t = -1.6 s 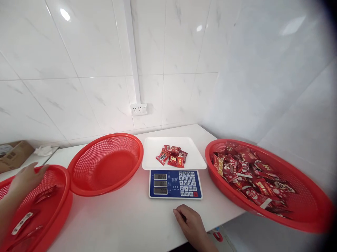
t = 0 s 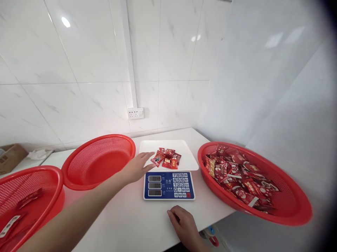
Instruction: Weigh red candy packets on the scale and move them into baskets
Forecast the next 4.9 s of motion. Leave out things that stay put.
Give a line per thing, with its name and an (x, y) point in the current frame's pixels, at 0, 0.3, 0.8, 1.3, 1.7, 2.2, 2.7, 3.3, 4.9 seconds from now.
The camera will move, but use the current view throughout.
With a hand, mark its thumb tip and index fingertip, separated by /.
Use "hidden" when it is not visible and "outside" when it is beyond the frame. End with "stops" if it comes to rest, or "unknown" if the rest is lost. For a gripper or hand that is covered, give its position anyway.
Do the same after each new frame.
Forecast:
red candy packet with black and white print: (157, 159) (160, 157) (116, 154) stops
small dark red candy packets: (167, 152) (167, 152) (167, 152) (168, 148) (160, 151) (156, 144) hidden hidden hidden
left hand: (155, 163)/(155, 153) (157, 163)/(162, 151) (151, 156)/(150, 146) (170, 151)/(170, 147) (160, 151)/(160, 147) (157, 147)/(157, 143) (155, 151)/(153, 142) (177, 160)/(176, 155) unknown
right hand: (169, 210)/(171, 219) (169, 210)/(171, 219) (169, 211)/(171, 220) (169, 210)/(171, 219) (169, 210)/(172, 220) (170, 210)/(172, 220) (169, 211)/(172, 220) (169, 212)/(172, 220) (237, 199)/(230, 183)

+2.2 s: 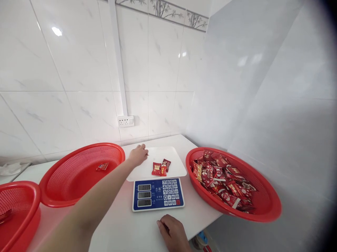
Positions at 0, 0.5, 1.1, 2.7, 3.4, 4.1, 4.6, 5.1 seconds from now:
red candy packet with cream lettering: hidden hidden hidden hidden hidden hidden (169, 157) (153, 165)
red and white patterned candy packet: hidden hidden hidden hidden hidden (228, 173) (180, 169) (166, 160)
left hand: (148, 155)/(147, 151) (145, 159)/(143, 150) (167, 167)/(165, 162) unknown
right hand: (160, 221)/(162, 231) (159, 222)/(162, 231) (159, 223)/(162, 232) (222, 203)/(216, 187) (224, 201)/(227, 183) (221, 174)/(224, 177) (170, 159)/(172, 162) (163, 160)/(164, 150)

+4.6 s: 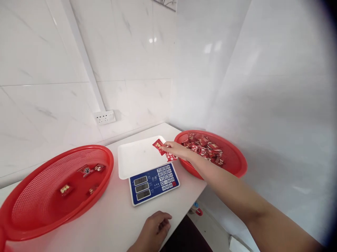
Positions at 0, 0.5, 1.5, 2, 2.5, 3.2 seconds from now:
red candy packet with cream lettering: (159, 146) (145, 157) stops
red and white patterned candy packet: (171, 155) (157, 150) (157, 158) stops
long red and gold candy packet: (186, 151) (186, 151) (186, 151) (186, 151) (185, 150) (189, 141)
right hand: (161, 147)/(163, 150) (154, 150)/(153, 141) (192, 162)/(190, 148) (197, 152)/(193, 151) (183, 157)/(184, 152) (192, 145)/(189, 138)

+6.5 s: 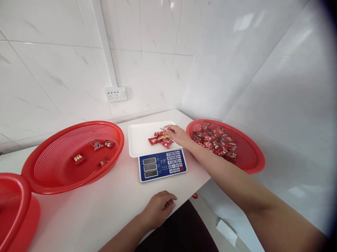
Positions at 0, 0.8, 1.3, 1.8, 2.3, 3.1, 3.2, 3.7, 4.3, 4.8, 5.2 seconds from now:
white and red candy packet: (167, 131) (159, 139) stops
small orange-red candy packet: hidden hidden hidden hidden hidden (216, 148) (208, 139) (174, 141) stops
left hand: (173, 204)/(179, 201) (174, 206)/(179, 201) (174, 203)/(179, 200) (176, 201)/(179, 201) (176, 202)/(179, 201) (175, 202)/(178, 201) (175, 202)/(179, 202) (174, 203)/(179, 200) (174, 204)/(180, 204) (105, 175)/(102, 164) (90, 171)/(87, 165)
right hand: (166, 130)/(163, 128) (195, 177)/(193, 178) (188, 175)/(187, 179) (222, 150)/(218, 147) (225, 147)/(222, 145) (219, 146)/(218, 150) (215, 138)/(211, 141) (183, 158)/(179, 153) (169, 185)/(172, 192) (169, 185)/(176, 192) (170, 185)/(175, 192)

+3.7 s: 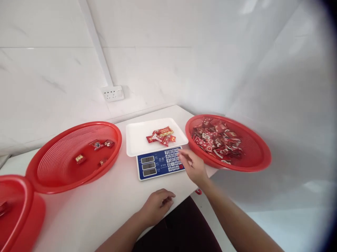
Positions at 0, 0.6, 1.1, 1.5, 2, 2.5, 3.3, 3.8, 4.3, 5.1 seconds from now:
red plastic basket: (75, 156) (75, 156) (75, 156) (73, 152) (65, 149) (73, 148) stops
left hand: (172, 202)/(177, 198) (171, 203)/(177, 202) (102, 176)/(99, 164) (89, 172)/(86, 166) (64, 173)/(61, 169) (63, 174)/(64, 170) (154, 148)/(160, 140) (158, 145)/(160, 138) (176, 142)/(173, 132) (181, 144)/(176, 137)
right hand: (180, 157)/(176, 151) (167, 183)/(170, 190) (167, 183)/(174, 190) stops

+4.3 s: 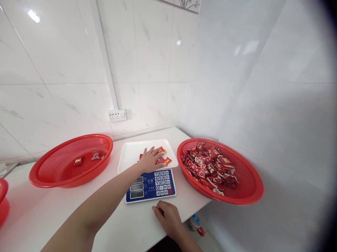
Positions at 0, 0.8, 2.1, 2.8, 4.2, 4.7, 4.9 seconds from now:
red plastic basket: (3, 197) (3, 197) (3, 197) (3, 197) (3, 197) (47, 183) (58, 179)
long red and gold candy packet: (160, 150) (160, 150) (150, 156) stops
small orange-red candy packet: (167, 161) (161, 157) (145, 165) stops
left hand: (165, 164)/(165, 153) (169, 167)/(167, 159) (150, 160)/(147, 150) (149, 156)/(147, 146) unknown

